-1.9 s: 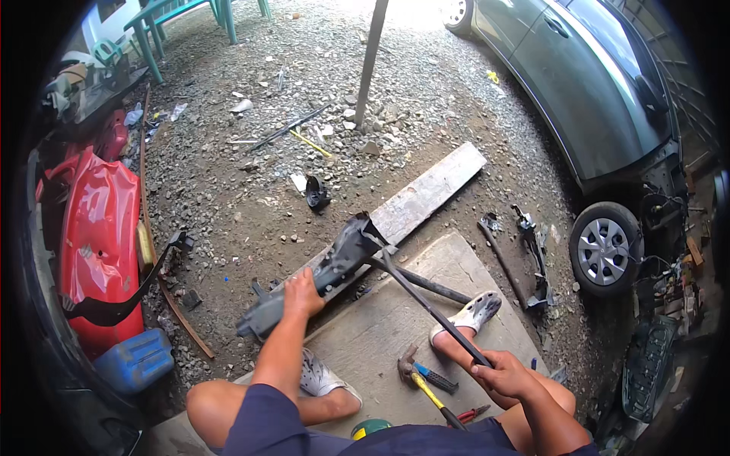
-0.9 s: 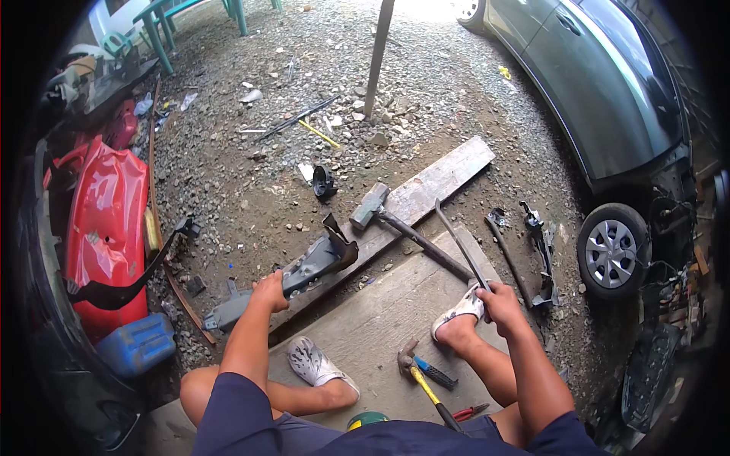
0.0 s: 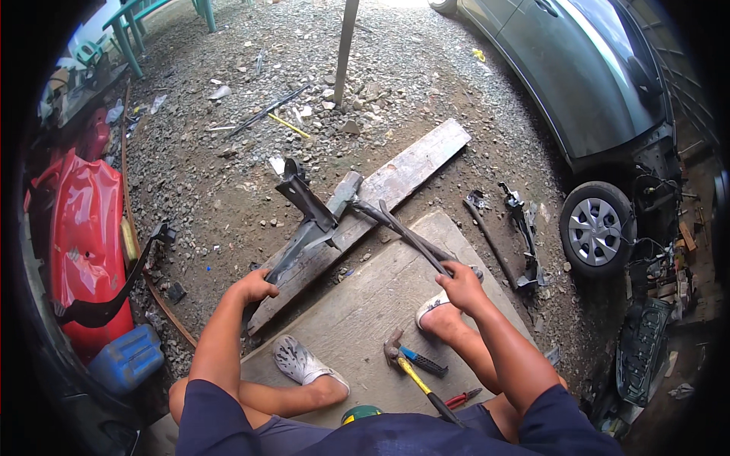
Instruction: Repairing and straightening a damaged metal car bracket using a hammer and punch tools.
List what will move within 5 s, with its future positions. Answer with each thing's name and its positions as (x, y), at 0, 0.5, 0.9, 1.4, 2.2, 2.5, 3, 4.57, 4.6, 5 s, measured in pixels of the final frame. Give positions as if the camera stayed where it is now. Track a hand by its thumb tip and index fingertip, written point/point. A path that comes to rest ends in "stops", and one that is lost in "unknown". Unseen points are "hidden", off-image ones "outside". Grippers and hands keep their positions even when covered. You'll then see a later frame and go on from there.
gray metal car bracket: (294, 245) (284, 219) (298, 247) (303, 229) (297, 247) (290, 233) (287, 228) (301, 280) (300, 280) (281, 266)
steel punch bar with bent tip: (417, 243) (397, 234) (380, 318) (393, 338) (399, 346) (416, 329) (399, 338) (408, 346) stops
left hand: (275, 294)/(275, 284) (273, 262)/(269, 250) (294, 271)/(287, 255) (291, 231)/(300, 224) (293, 242)/(295, 237) (308, 251)/(316, 235) (333, 274)/(326, 265) (315, 291)/(283, 260) (312, 297)/(278, 266) (279, 288)/(265, 269)
right hand: (437, 275)/(441, 263) (420, 266)/(414, 248) (413, 341)/(413, 333) (425, 362)/(426, 355) (440, 368)/(437, 359) (457, 356)/(454, 346) (440, 364)/(437, 352) (441, 371)/(439, 360) stops

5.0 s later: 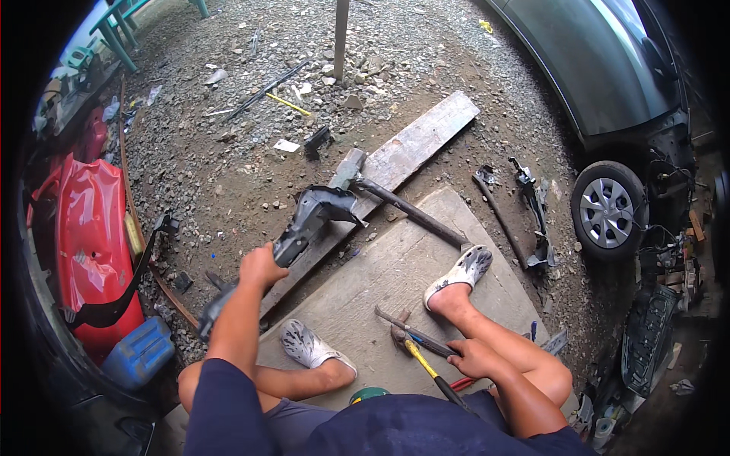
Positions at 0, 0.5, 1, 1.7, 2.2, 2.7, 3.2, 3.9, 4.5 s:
gray metal car bracket: (284, 251) (231, 229) (263, 255) (267, 316) (268, 331) (283, 336) (285, 344) stops
steel punch bar with bent tip: (417, 334) (411, 335) (416, 331) (419, 342) (411, 340) (388, 302) (272, 265) (258, 256) (263, 260)
yellow-handled ball-peen hammer: (430, 369) (430, 369) (430, 369) (430, 369) (430, 369) (430, 369) (430, 369) (428, 342) (410, 327)
left hand: (283, 273)/(269, 254) (251, 266)/(246, 252) (252, 278)/(245, 257) (285, 297)/(270, 310) (284, 302)/(280, 319) (289, 303)/(280, 305) (277, 265)/(286, 245) (263, 260)/(270, 243) (276, 245)/(279, 243)
right hand: (449, 358)/(448, 346) (445, 361)/(442, 351) (447, 356)/(443, 350) (448, 363)/(441, 357) (443, 363)/(436, 354) (420, 318)/(411, 308) (326, 292)/(339, 264) (425, 351)/(419, 333) (411, 339)/(416, 332)

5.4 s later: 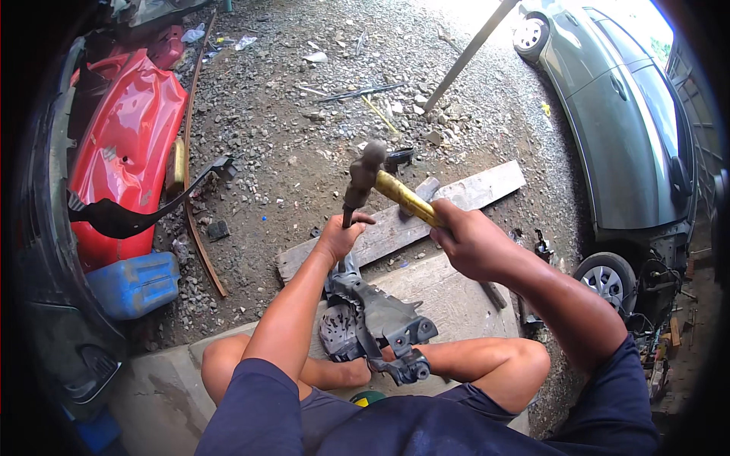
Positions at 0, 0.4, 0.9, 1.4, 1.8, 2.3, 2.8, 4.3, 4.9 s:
yellow-handled ball-peen hammer: (424, 212) (647, 113) (473, 179) (520, 157) (434, 218) (629, 11) (465, 212) hidden (422, 193)
left hand: (364, 228)/(373, 223) (361, 224)/(370, 220) (365, 219)/(373, 216) (367, 220)/(375, 218) (362, 219)/(370, 216) (365, 218)/(372, 215) (359, 212)/(368, 210) (364, 214)/(373, 213) (368, 213)/(377, 213)
right hand: (441, 220)/(444, 211) (643, 38)/(619, 22) (470, 196)/(476, 200) (511, 166)/(505, 170) (438, 229)/(444, 227) (615, 18)/(613, 21) (465, 228)/(474, 233) unknown

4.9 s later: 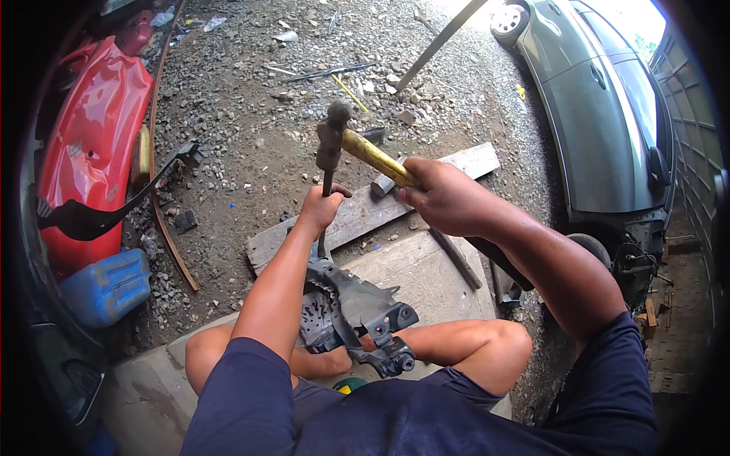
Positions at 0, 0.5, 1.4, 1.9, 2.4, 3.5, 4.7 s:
steel punch bar with bent tip: (325, 207) (325, 206) (321, 209) (316, 210) (324, 206) (315, 205) (203, 179)
yellow-handled ball-peen hammer: (401, 176) (423, 178) (463, 184) (411, 187) (601, 12) (651, 94) (480, 347)
left hand: (340, 196)/(349, 195) (339, 195)/(347, 193) (336, 195)/(344, 194) (333, 197)/(342, 195) (335, 199)/(344, 198) (323, 197)/(332, 193) (225, 182)/(234, 178)
right hand: (404, 190)/(409, 190) (620, 8)/(614, 4) (459, 200)/(469, 205) (404, 199)/(411, 199) (551, 67)/(548, 59) (637, 21)/(632, 38) (474, 350)/(473, 353)

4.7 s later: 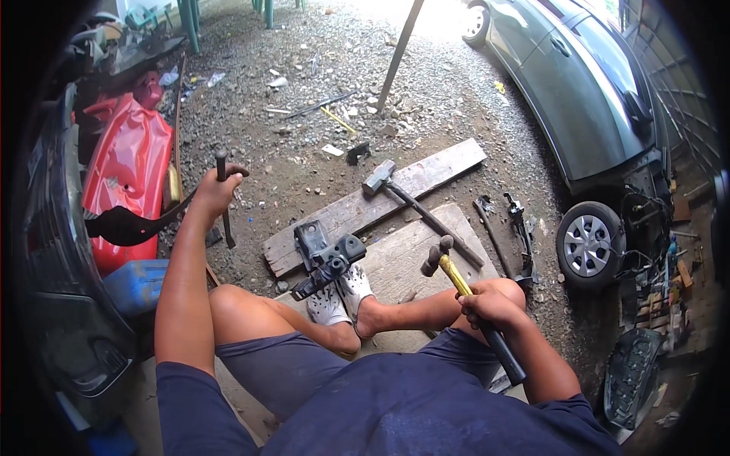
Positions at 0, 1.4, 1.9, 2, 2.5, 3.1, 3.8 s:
gray metal car bracket: (325, 260) (362, 258) (282, 214) (275, 209) (261, 186) (259, 193) (243, 191)
steel punch bar with bent tip: (225, 199) (386, 292) stops
yellow-handled ball-peen hammer: (465, 295) (498, 287) (495, 284) (494, 281) (480, 265) (476, 267) (450, 295)
left hand: (239, 176)/(244, 175) (378, 266)/(387, 221) (264, 189)/(256, 172) (252, 177)/(240, 164) (229, 151)/(206, 158) (219, 195)/(200, 172) (214, 169)/(212, 174)
right hand: (460, 299)/(461, 302) (494, 276)/(492, 283) (490, 276)/(486, 279) (488, 275)/(485, 277) (474, 259)/(472, 264) (469, 261)/(468, 266) (454, 302)/(444, 289)

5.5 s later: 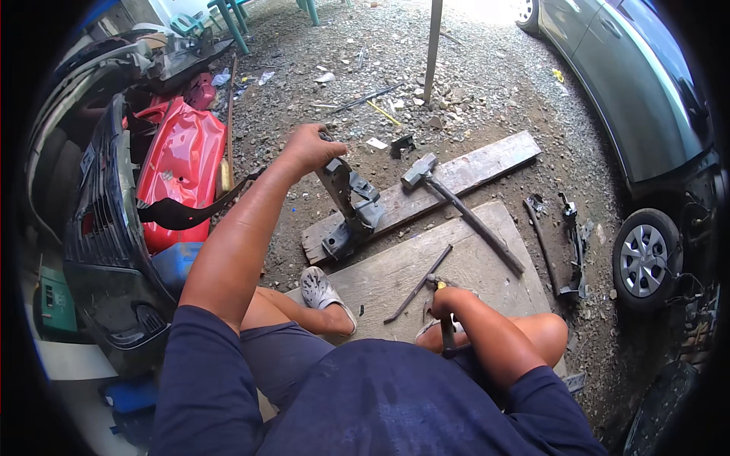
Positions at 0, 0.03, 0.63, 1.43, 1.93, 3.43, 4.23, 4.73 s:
gray metal car bracket: (348, 203) (348, 201) (365, 178) (337, 198) (396, 169) (408, 239) (403, 251) (410, 249)
left hand: (343, 151)/(332, 147) (344, 152)/(332, 148) (231, 152)/(219, 132) (219, 142)/(225, 83) (452, 46)/(438, 1) (424, 203)/(407, 197) (413, 212)/(397, 210) (431, 219)/(412, 202)
right hand: (443, 312)/(444, 315) (442, 311)/(443, 313) (455, 216)/(446, 226) (443, 238)/(441, 237) (414, 258)/(412, 259) (423, 260)/(422, 242) (422, 274)/(415, 252) (435, 259)/(449, 247)

